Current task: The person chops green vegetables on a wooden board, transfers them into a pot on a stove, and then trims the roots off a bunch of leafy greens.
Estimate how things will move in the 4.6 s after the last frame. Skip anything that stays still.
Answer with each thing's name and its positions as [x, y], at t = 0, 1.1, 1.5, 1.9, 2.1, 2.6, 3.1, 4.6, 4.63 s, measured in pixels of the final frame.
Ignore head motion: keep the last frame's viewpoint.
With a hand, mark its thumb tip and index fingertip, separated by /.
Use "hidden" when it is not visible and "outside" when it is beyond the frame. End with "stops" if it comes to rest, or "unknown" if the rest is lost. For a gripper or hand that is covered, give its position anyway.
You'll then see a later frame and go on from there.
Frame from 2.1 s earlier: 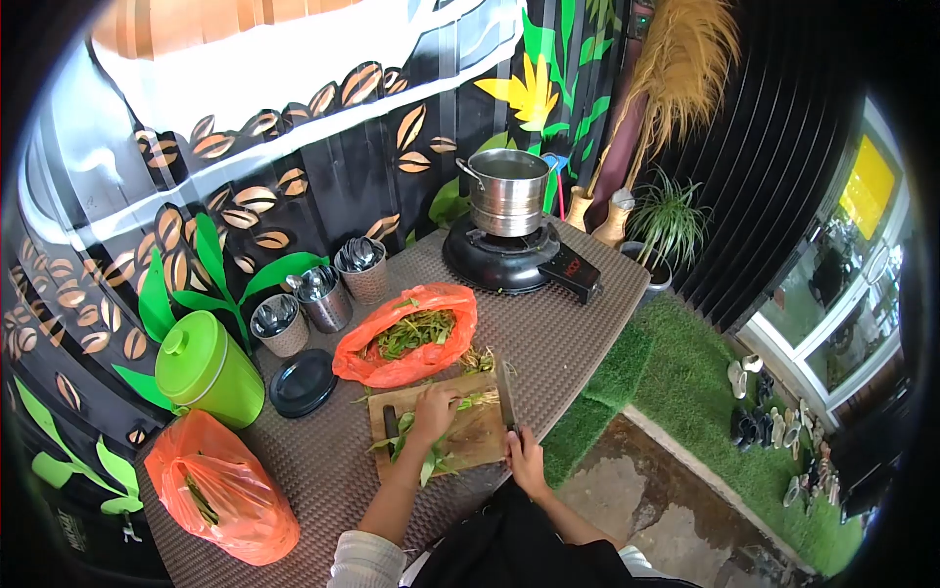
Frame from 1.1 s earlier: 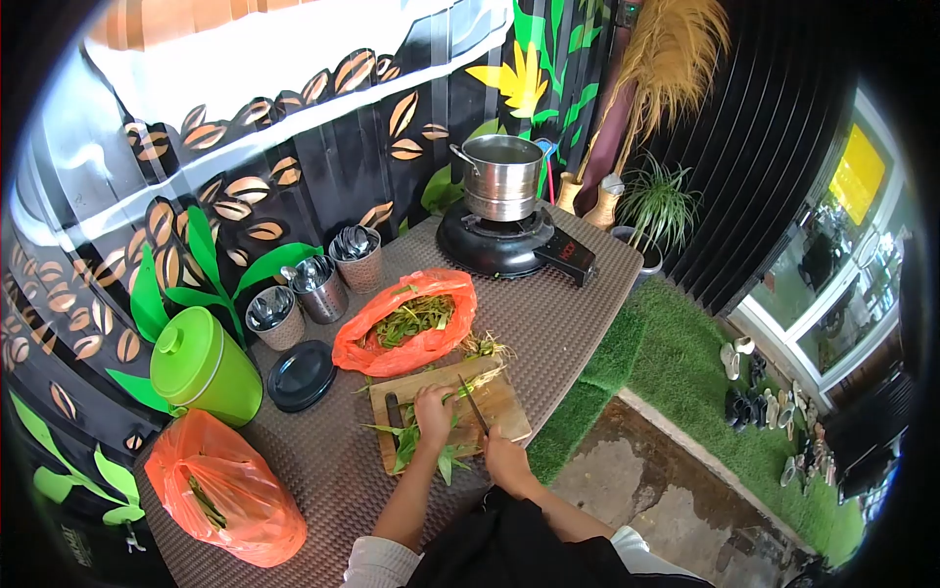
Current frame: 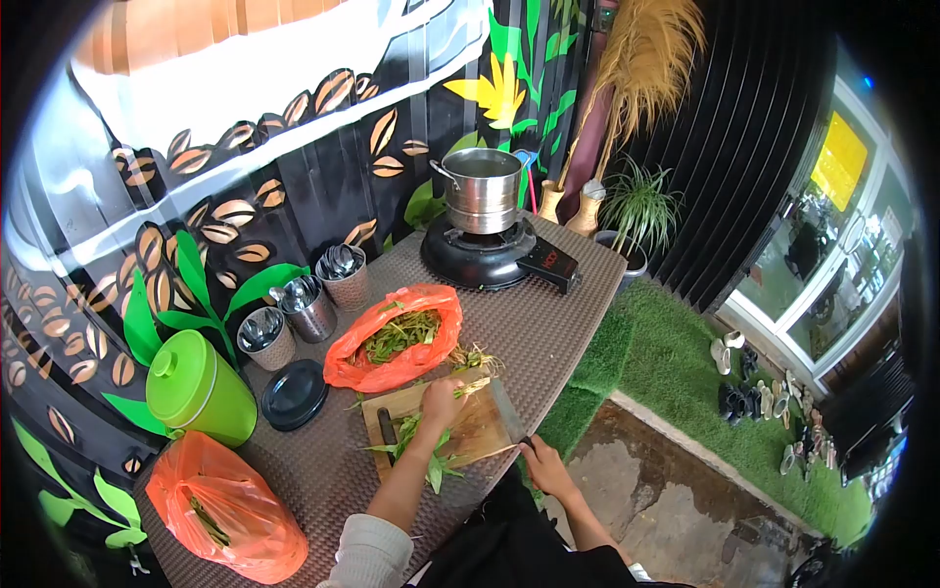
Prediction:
black-handled kitchen knife: [510, 415] [504, 428] [471, 431] [419, 424] [424, 415] [434, 407] [433, 408] [473, 354] [473, 351]
bunch of leafy greens: [420, 438] [432, 442] [427, 448] [426, 446] [426, 446] [437, 442] [442, 446] [438, 438] [438, 438]
pale root ends: [473, 387] [476, 361] hidden hidden hidden hidden hidden hidden hidden
left hand: [466, 393]/[460, 382] [447, 398]/[441, 396] [432, 396]/[434, 390] [433, 392]/[438, 382] [436, 386]/[439, 377] [443, 388]/[446, 380] [445, 394]/[449, 389] [429, 389]/[432, 384] [429, 389]/[432, 385]
right hand: [523, 442]/[527, 450] [520, 452]/[518, 453] [489, 461]/[490, 453] [451, 439]/[453, 420] [448, 433]/[450, 413] [458, 430]/[464, 408] [457, 431]/[464, 414] [464, 354]/[471, 344] [463, 348]/[472, 339]

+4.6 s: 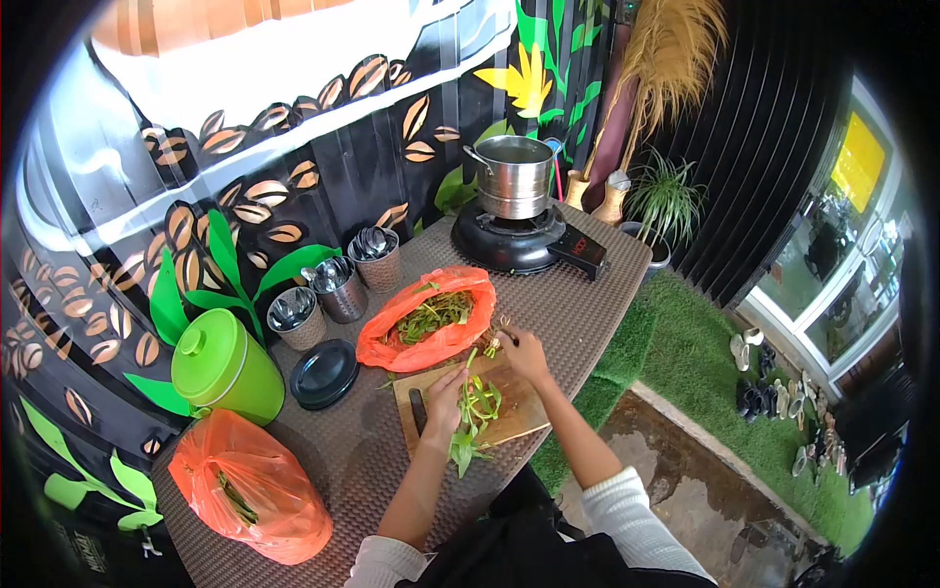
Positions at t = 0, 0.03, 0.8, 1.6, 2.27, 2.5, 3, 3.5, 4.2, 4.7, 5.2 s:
black-handled kitchen knife: [508, 334] [508, 331] [491, 343] [482, 414] [481, 413] [475, 418] [479, 399] [483, 393] [494, 371] [495, 361] [481, 428]
bunch of leafy greens: [472, 416] [471, 416] [451, 427] [452, 426] [459, 432] [458, 434] [478, 433] [487, 435] [493, 426] [474, 418] [476, 424]
left hand: [464, 368]/[466, 363] [464, 367]/[467, 363] [444, 377]/[455, 376] [475, 391]/[478, 389] [485, 392]/[492, 391] [481, 394]/[488, 391] [491, 397]/[497, 391] [494, 401]/[500, 391] [484, 395]/[490, 388] [462, 383]/[468, 379] [473, 382]/[475, 378]
right hand: [499, 333]/[506, 324] [499, 327]/[507, 319] [506, 366]/[513, 374] [506, 431]/[507, 422] [511, 432]/[516, 415] [509, 433]/[513, 411] [508, 422]/[511, 394] [514, 421]/[512, 393] [510, 410]/[513, 385] [518, 380]/[521, 381] [521, 440]/[518, 416]

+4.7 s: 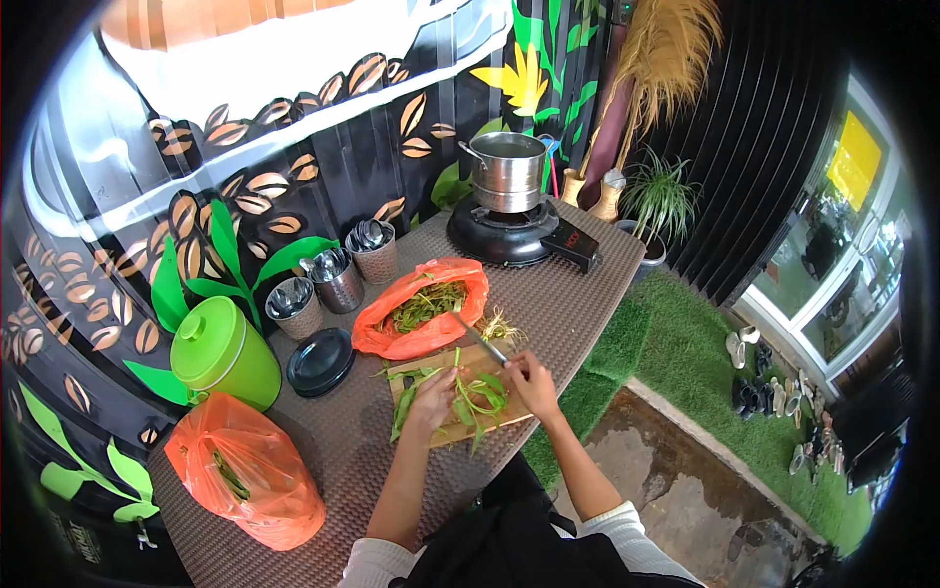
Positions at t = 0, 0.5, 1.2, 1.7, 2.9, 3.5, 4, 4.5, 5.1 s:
black-handled kitchen knife: [486, 345] [472, 409] [465, 397] [462, 396] [473, 371] [486, 362] [498, 375] [545, 404] [487, 384]
bunch of leafy greens: [466, 401] [468, 407] [470, 419] [473, 422] [477, 423] [459, 403] [464, 395] [466, 389] [473, 403]
left hand: [454, 366]/[460, 363] [465, 366]/[467, 363] [471, 376]/[481, 372] [475, 378]/[482, 375] [477, 380]/[482, 376] [451, 366]/[459, 364] [466, 366]/[469, 355] [464, 364]/[459, 359] [492, 378]/[491, 367]
right hand: [509, 364]/[512, 366] [511, 421]/[508, 397] [497, 417]/[493, 389] [498, 416]/[492, 390] [491, 400]/[492, 377] [506, 384]/[500, 385] [513, 402]/[503, 397] [542, 409]/[539, 387] [509, 411]/[511, 387]

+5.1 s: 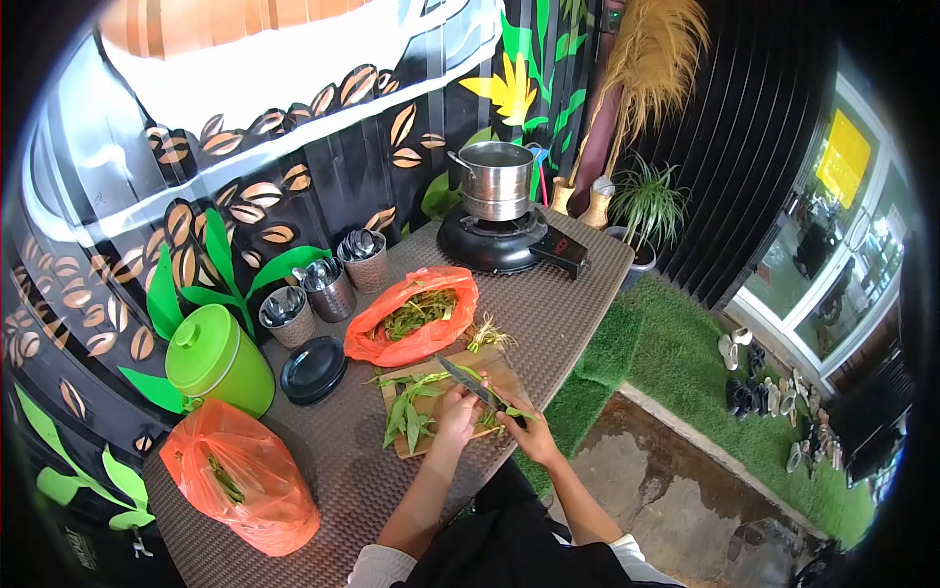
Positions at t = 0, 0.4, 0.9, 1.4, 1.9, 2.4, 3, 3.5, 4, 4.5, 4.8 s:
black-handled kitchen knife: [477, 388] [478, 388] [474, 381] [472, 362] [464, 413] [476, 398] [480, 405] [469, 397] [470, 388] [474, 372] [488, 361]
left hand: [482, 382]/[481, 372] [484, 387]/[483, 376] [479, 388]/[477, 382] [446, 378]/[447, 376] [439, 374]/[446, 368] [463, 380]/[472, 369] [467, 385]/[475, 376] [470, 388]/[476, 380] [471, 393]/[474, 379] [461, 386]/[457, 383] [455, 382]/[450, 382]
right hand: [499, 414]/[500, 390] [496, 415]/[499, 393] [493, 407]/[495, 389] [492, 383]/[487, 392] [487, 427]/[486, 416] [492, 424]/[486, 417] [497, 424]/[495, 407] [484, 424]/[482, 405] [482, 418]/[487, 398] [492, 398]/[484, 402] [505, 397]/[500, 391]

